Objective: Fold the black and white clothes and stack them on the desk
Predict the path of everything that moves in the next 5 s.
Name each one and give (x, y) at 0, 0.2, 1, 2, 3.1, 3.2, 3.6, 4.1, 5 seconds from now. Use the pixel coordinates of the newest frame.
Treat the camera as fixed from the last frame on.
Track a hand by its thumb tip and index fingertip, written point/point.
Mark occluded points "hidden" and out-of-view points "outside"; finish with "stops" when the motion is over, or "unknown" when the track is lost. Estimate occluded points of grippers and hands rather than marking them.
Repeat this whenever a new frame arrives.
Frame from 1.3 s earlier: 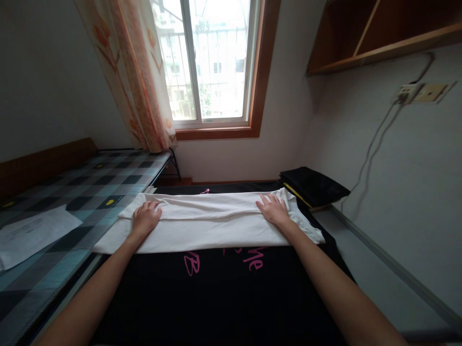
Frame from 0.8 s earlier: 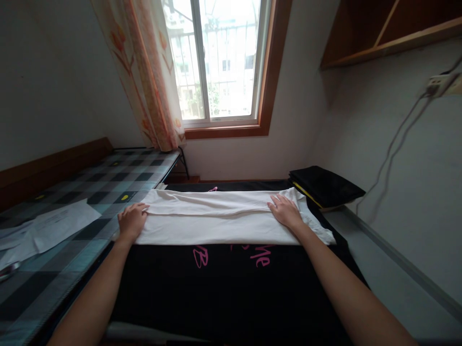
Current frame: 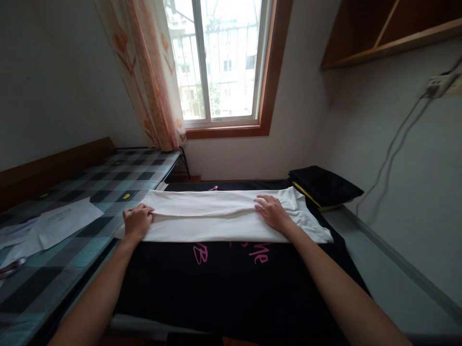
left hand: (149, 213)/(154, 211) (148, 213)/(152, 212) (168, 214)/(172, 210) (139, 219)/(145, 213) (164, 213)/(164, 210) (161, 212)/(161, 207) (181, 217)/(178, 206) (188, 219)/(188, 209) unknown
right hand: (257, 206)/(254, 202) (253, 209)/(248, 206) (257, 208)/(255, 210) (296, 208)/(292, 206) (266, 208)/(264, 209) (266, 208)/(264, 209) (254, 208)/(252, 200) (269, 202)/(274, 195) (274, 204)/(276, 198)

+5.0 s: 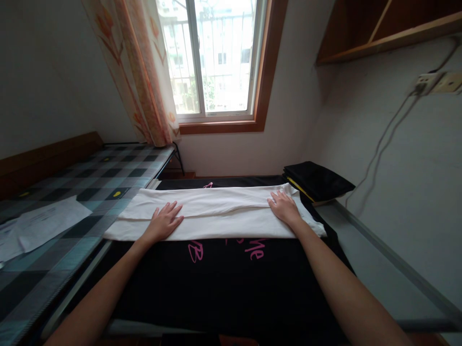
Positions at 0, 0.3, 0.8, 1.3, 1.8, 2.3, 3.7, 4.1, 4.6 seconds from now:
white T-shirt: (217, 212) (217, 212) (217, 212) (217, 212) (219, 212) (225, 213) (231, 212) stops

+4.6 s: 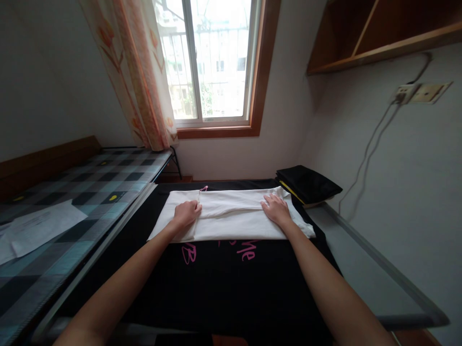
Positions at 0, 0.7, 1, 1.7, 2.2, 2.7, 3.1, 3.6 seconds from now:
left hand: (200, 204)/(196, 210) (195, 202)/(192, 198) (199, 208)/(196, 209) (207, 206)/(206, 211) (196, 201)/(191, 196) (195, 202)/(198, 197) (216, 212)/(211, 201) (211, 210)/(206, 212)
right hand: (263, 202)/(264, 197) (261, 201)/(264, 197) (263, 202)/(264, 197) (263, 202)/(264, 197) (263, 202)/(264, 197) (263, 202)/(264, 197) (263, 202)/(264, 197) (281, 198)/(285, 197)

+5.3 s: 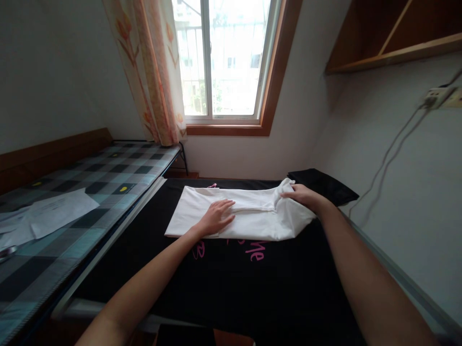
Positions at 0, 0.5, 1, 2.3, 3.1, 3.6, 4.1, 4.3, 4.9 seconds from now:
white T-shirt: (236, 213) (222, 211) stops
left hand: (233, 216)/(235, 203) (238, 217)/(238, 211) (240, 238)/(239, 232) (219, 223)/(218, 212) (229, 239)/(233, 229) (226, 236)/(231, 234) (218, 202)/(216, 199) (214, 192)/(212, 190) (217, 186)/(217, 188)
right hand: (276, 197)/(275, 195) (247, 186)/(246, 184) (240, 188)/(242, 188) (255, 197)/(259, 195) (253, 202)/(257, 195) stops

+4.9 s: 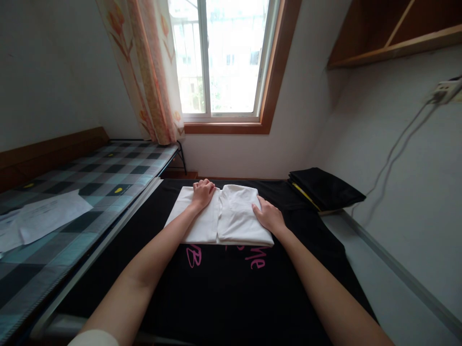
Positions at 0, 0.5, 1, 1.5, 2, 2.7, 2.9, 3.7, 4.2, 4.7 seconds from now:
white T-shirt: (219, 214) (220, 214) (241, 214) (239, 211) (215, 214) (215, 215) (215, 214) (235, 211) (250, 210) (253, 207)
left hand: (215, 187)/(215, 189) (230, 236)/(234, 211) (217, 221)/(221, 208) (208, 200)/(217, 195) (207, 209)/(203, 188) (209, 209)/(208, 198) (201, 201)/(201, 193) (197, 199)/(200, 198) (202, 203)/(203, 205) (203, 207)/(204, 207)
right hand: (254, 204)/(258, 197) (259, 198)/(255, 198) (273, 200)/(272, 192) (263, 179)/(259, 174) (223, 210)/(222, 198) (215, 220)/(215, 204) (230, 205)/(235, 196) (250, 207)/(263, 181) (279, 204)/(279, 205) (276, 209)/(277, 202)

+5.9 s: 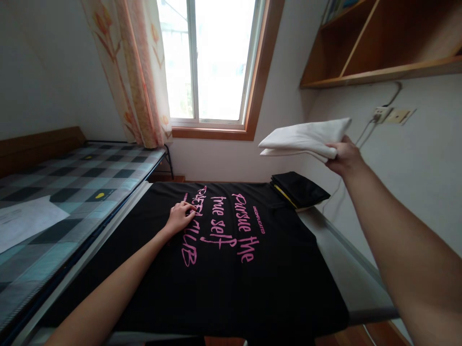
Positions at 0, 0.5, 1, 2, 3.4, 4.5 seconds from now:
white T-shirt: (305, 138) (304, 186) stops
black T-shirt with pink lettering: (216, 245) (216, 245) (216, 245) (213, 227) (215, 214) (213, 203)
left hand: (195, 212)/(196, 211) (195, 212)/(196, 211) (196, 212)/(197, 208) (172, 202)/(163, 194) (164, 229)/(162, 213) (167, 216)/(164, 204)
right hand: (319, 145)/(318, 134) (308, 198)/(314, 193) unknown

